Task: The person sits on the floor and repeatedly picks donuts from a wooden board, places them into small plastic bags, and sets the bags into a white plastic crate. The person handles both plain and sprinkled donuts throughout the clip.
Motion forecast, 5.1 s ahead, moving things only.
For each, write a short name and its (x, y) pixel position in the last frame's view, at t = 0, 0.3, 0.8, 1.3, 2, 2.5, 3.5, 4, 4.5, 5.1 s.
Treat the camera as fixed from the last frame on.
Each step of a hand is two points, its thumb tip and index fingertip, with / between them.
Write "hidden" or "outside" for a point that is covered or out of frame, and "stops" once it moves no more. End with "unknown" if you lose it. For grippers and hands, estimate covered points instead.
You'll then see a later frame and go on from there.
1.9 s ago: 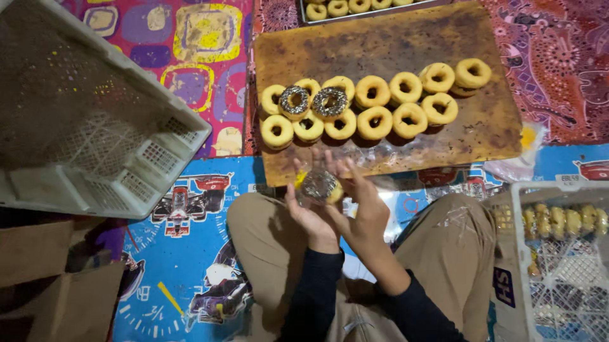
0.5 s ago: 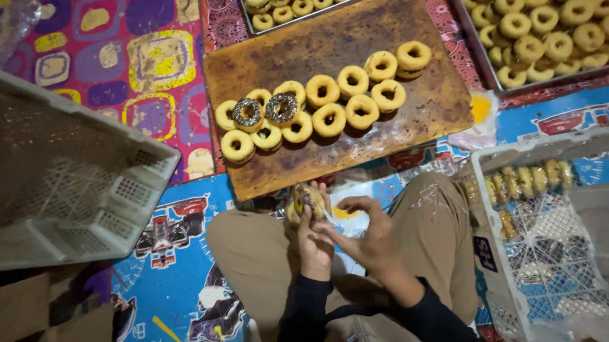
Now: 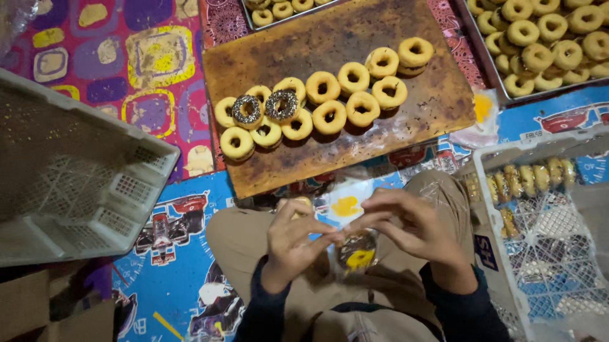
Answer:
sprinkled donut in clear bag: (356, 250) (338, 219) (294, 257) (276, 246) (316, 203) (437, 248) (557, 191) (543, 216) stops
stack of wrapped donuts: (302, 205) (302, 205) (302, 205) (302, 205) (317, 216) (453, 266) (533, 195) (524, 223) (526, 217) (526, 217)
left hand: (336, 236)/(327, 229) (327, 247)/(322, 242) (275, 220)/(276, 215) (267, 256)/(265, 261) (323, 204)/(311, 201) (421, 306)/(411, 217) (282, 223)/(272, 210) (288, 224)/(279, 210) (366, 239)/(352, 216) (349, 222)/(345, 212)
right hand: (363, 227)/(353, 206) (348, 250)/(337, 237) (358, 226)/(338, 199) (290, 253)/(297, 253) (315, 215)/(313, 212) (405, 284)/(421, 237) (546, 188)/(554, 176) (517, 216)/(549, 210) (354, 199)/(363, 192) (353, 201)/(356, 196)

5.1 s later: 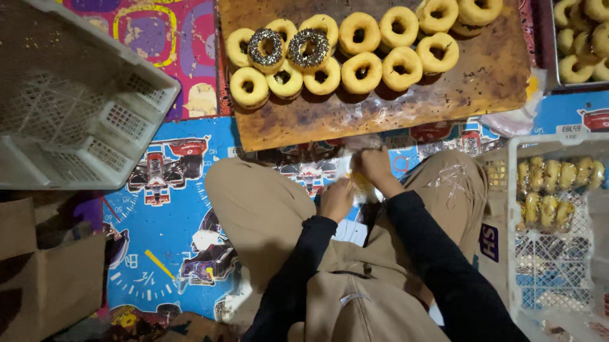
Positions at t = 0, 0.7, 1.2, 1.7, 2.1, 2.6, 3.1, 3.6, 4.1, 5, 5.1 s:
chocolate sprinkled donut: (308, 48) (308, 48) (297, 156) (300, 152) (353, 226) (300, 232) (283, 198) (299, 188) (314, 178) stops
chocolate sprinkled donut: (265, 48) (265, 48) (265, 48) (265, 48) (265, 48) (265, 48) (265, 48) (265, 48) (265, 48) (269, 84) (286, 143)
clear plastic bag with yellow logo: (360, 173) (284, 142) (249, 137) (296, 152) (354, 219) (301, 226) (283, 198) (299, 188) (314, 178) stops
clear plastic bag with yellow logo: hidden hidden hidden hidden hidden (353, 184) (353, 184) (349, 178) (364, 177) (208, 137) (212, 135)
left hand: (352, 188)/(348, 177) (251, 135)/(264, 129) (223, 136)/(234, 117) (290, 151)/(281, 127) (343, 207)/(335, 195) (302, 218)/(300, 212) (274, 198)/(267, 204) (323, 167)/(314, 159) (374, 183)/(377, 184) (193, 141)/(207, 124) (200, 135)/(213, 120)
right hand: (358, 166)/(362, 162) (310, 144)/(312, 126) (310, 166)/(327, 135) (304, 177)/(310, 156) (372, 201)/(368, 184) (412, 164)/(409, 147) (304, 197)/(300, 204) (359, 175)/(360, 170) (378, 203)/(369, 186) (273, 108)/(284, 73) (292, 156)/(300, 119)

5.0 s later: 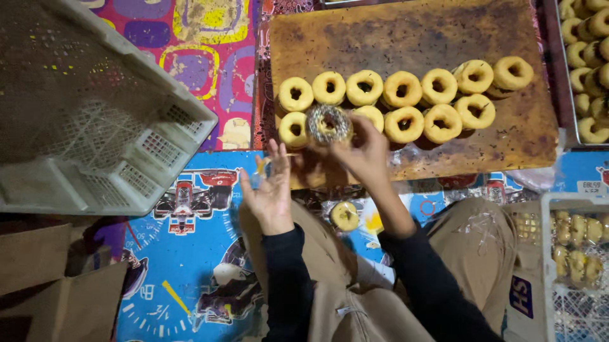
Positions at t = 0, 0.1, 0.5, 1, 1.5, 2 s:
chocolate sprinkled donut: (328, 125) (343, 179) (341, 174) (432, 276) (423, 248) (331, 205)
clear plastic bag with yellow logo: (269, 167) (275, 166) (346, 177) (460, 290) (462, 269) (338, 214)
left hand: (241, 169)/(255, 155) (249, 165)/(263, 152) (335, 171)/(341, 141) (405, 230)/(400, 226) (417, 270)/(424, 259) (314, 203)/(311, 203)
right hand: (330, 146)/(342, 117) (347, 191)/(356, 158) (362, 210)/(374, 169) (448, 246)/(447, 230) (442, 255)/(432, 239) (352, 196)/(353, 196)

